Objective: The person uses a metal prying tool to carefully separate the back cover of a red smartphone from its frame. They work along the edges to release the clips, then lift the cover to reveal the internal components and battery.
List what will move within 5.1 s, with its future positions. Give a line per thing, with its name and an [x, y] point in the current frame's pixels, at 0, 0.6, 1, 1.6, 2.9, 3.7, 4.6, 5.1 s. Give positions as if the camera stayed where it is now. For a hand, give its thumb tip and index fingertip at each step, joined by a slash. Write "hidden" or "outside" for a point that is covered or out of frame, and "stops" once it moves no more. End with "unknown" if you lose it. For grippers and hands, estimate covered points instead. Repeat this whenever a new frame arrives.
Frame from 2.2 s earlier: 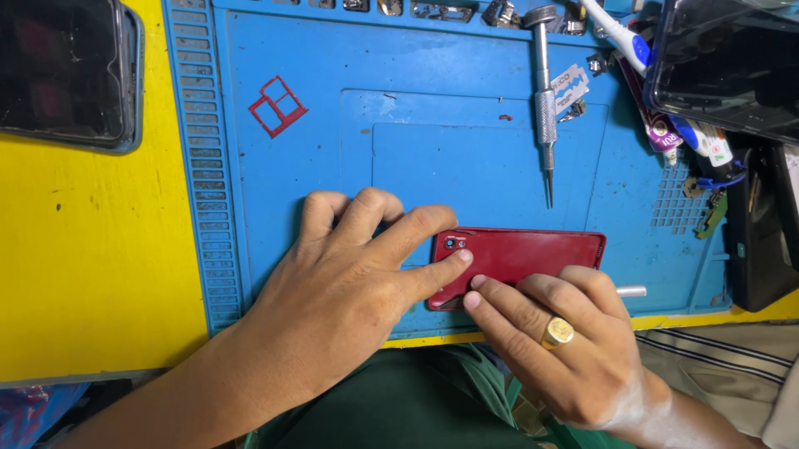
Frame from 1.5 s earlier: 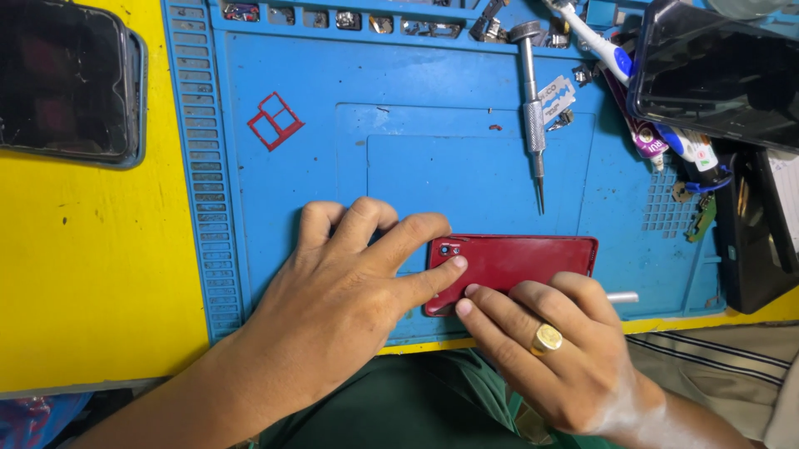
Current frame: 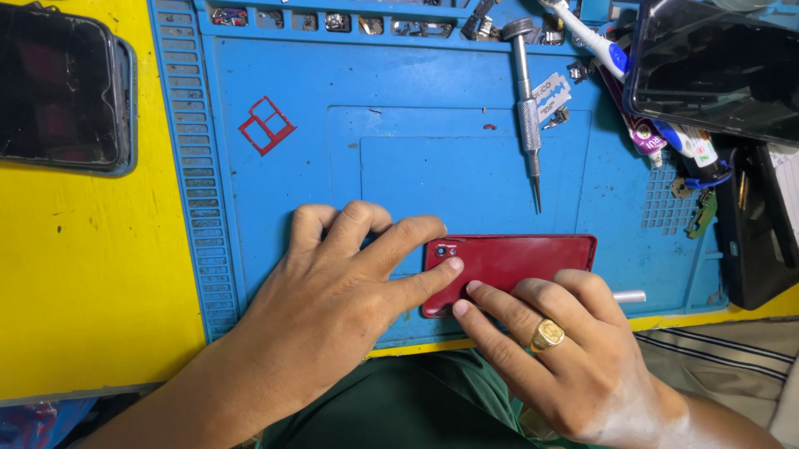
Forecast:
silver craft knife: [547, 303] [544, 308] [538, 305] [540, 309] [533, 304] [536, 310] [530, 314] [559, 286]
left hand: [418, 296]/[451, 270] [407, 289]/[450, 266] [419, 293]/[450, 268] [418, 296]/[452, 268] [416, 291]/[450, 268] [418, 294]/[454, 267] [409, 294]/[456, 269] [440, 318]/[450, 311]
right hand: [507, 349]/[464, 305] [491, 341]/[458, 308] [488, 339]/[458, 307] [483, 334]/[461, 305] [478, 327]/[464, 303] [481, 331]/[463, 305] [467, 326]/[461, 301] [499, 298]/[492, 278]

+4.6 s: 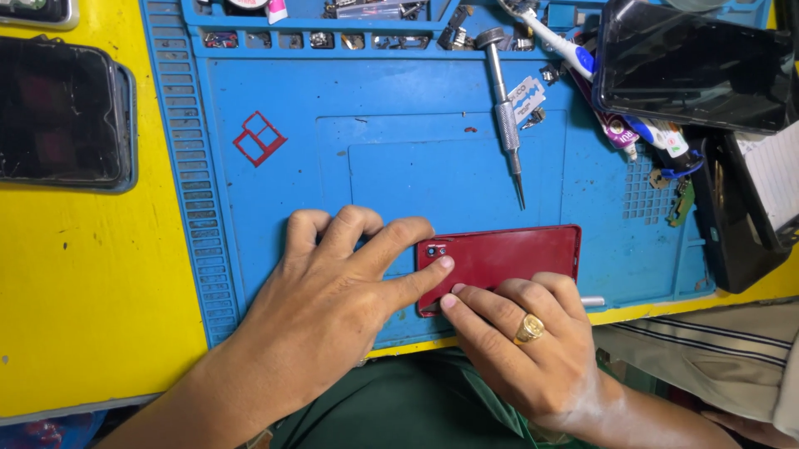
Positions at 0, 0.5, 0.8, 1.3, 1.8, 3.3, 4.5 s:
red phone back cover: [498, 267] [504, 260] [508, 261] [508, 261] [509, 269] [509, 269] [530, 267]
silver craft knife: [514, 307] [541, 279] [543, 279] [544, 278] [544, 277] [593, 261] [716, 257]
left hand: [400, 294]/[443, 268] [429, 314]/[439, 308] [438, 306]/[425, 320] [428, 283]/[428, 291] [402, 261]/[402, 284] [338, 398]/[342, 393] [448, 240]/[450, 234]
right hand: [456, 321]/[449, 298] [486, 293]/[477, 275] [487, 293]/[479, 275] [486, 292]/[478, 274] [484, 295]/[479, 274] [536, 268]/[538, 252] [663, 238]/[675, 230]

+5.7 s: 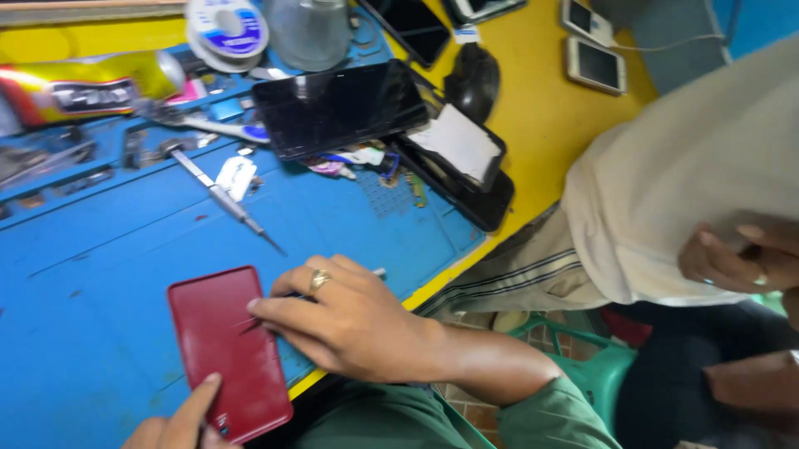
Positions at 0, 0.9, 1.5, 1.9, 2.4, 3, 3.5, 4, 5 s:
red phone back cover: [230, 353] [241, 340] [251, 335] stops
silver craft knife: [312, 299] [287, 277] [278, 273] [286, 261] [406, 212] [393, 215] [390, 213] [387, 209] [383, 221]
left hand: [210, 435]/[219, 377] [239, 426]/[227, 404] [241, 404]/[232, 391] [243, 405]/[234, 390] [271, 428]/[234, 448] outside/[305, 437] outside outside outside
right hand: [269, 323]/[252, 305] [218, 305]/[189, 295] [199, 290]/[178, 286] [214, 279]/[191, 268] [355, 210]/[349, 199] [364, 222]/[345, 218] [372, 232]/[346, 221] [372, 238]/[346, 225] outside/[323, 443]

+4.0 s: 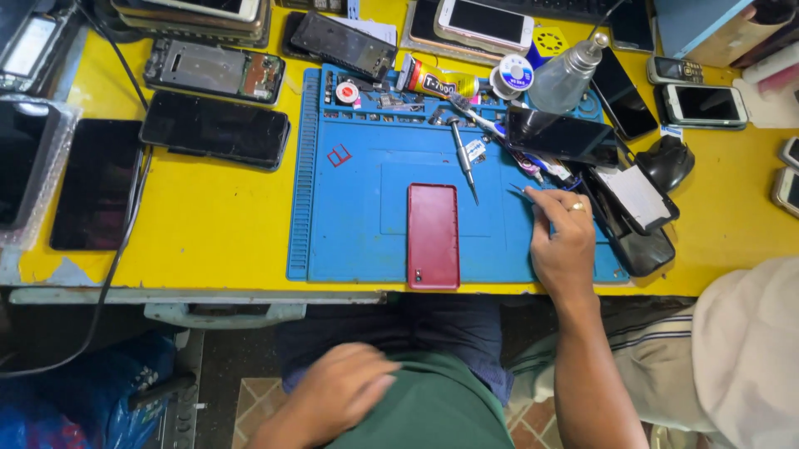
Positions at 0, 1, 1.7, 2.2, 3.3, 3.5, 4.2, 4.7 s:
left hand: [389, 382]/[395, 370] [304, 345]/[308, 328] [310, 243]/[306, 249] [305, 232]/[306, 244] unknown
right hand: [541, 203]/[529, 186] [438, 377]/[414, 358] [458, 377]/[447, 352] [454, 374]/[444, 355] [442, 432]/[407, 395] [457, 400]/[483, 396] [438, 336]/[442, 336] [487, 103]/[487, 106]

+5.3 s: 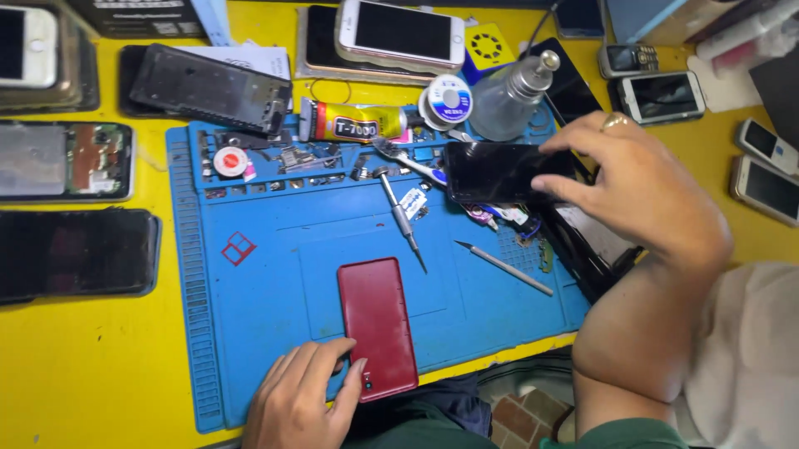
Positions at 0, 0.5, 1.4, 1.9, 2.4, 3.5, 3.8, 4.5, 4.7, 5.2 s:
red phone back cover: [377, 328] [370, 324] [354, 338] [358, 333] [346, 333] [315, 360] [317, 368] [338, 375] [344, 383] [344, 389]
black phone body with metal plate: [210, 89] [210, 89] [199, 89] [195, 89] [442, 223] [379, 340] [371, 347] [364, 399] [362, 406] [347, 383]
left hand: [362, 370]/[354, 342] [333, 349]/[339, 309] [337, 365]/[313, 300] [324, 399]/[282, 318] [306, 391]/[273, 309] [328, 411]/[304, 310] [325, 419]/[306, 317] [327, 394]/[355, 370] [326, 397]/[357, 379] [319, 406]/[339, 371]
right hand: [537, 187]/[542, 154] [526, 200]/[523, 163] [222, 133]/[221, 103] [206, 135]/[181, 86] [468, 255]/[429, 208] [401, 376]/[368, 333] [394, 384]/[357, 339] [392, 418]/[357, 383] [396, 423]/[364, 382] [379, 376]/[358, 349]

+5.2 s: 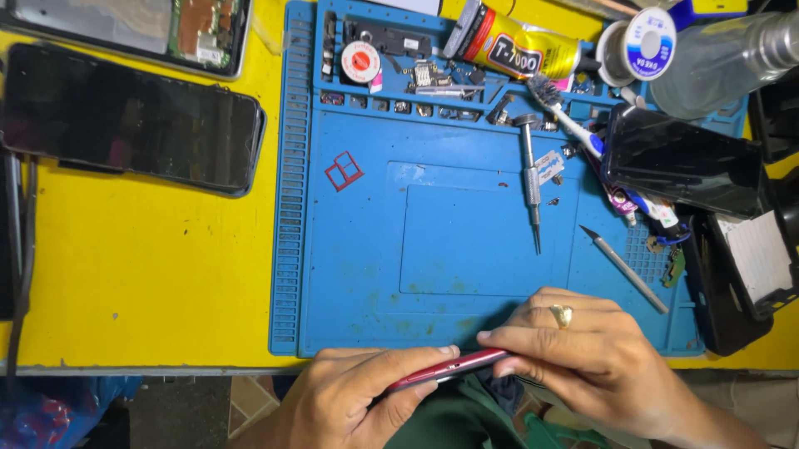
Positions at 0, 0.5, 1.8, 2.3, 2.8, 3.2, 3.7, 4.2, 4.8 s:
red phone back cover: [447, 369] [486, 356] [523, 212] [537, 148] [534, 222] [537, 208] [534, 181] [507, 234] [528, 258]
black phone body with metal plate: [449, 363] [501, 332] [503, 242] [503, 195] [530, 233] [531, 217] [510, 194] [515, 224] [523, 268]
left hand: [428, 388]/[450, 351] [460, 384]/[472, 334] [485, 221]/[500, 179] [472, 187]/[484, 153] [468, 200]/[498, 194] [491, 195]/[500, 180] [428, 153]/[456, 140] [496, 235]/[504, 212] [487, 241]/[503, 225]
right hand: [497, 370]/[476, 332] [547, 341]/[535, 309] [517, 239]/[518, 191] [552, 195]/[555, 172] [497, 240]/[507, 209] [504, 229]/[513, 200] [539, 206]/[550, 178] [501, 251]/[500, 222] [504, 272]/[523, 222]

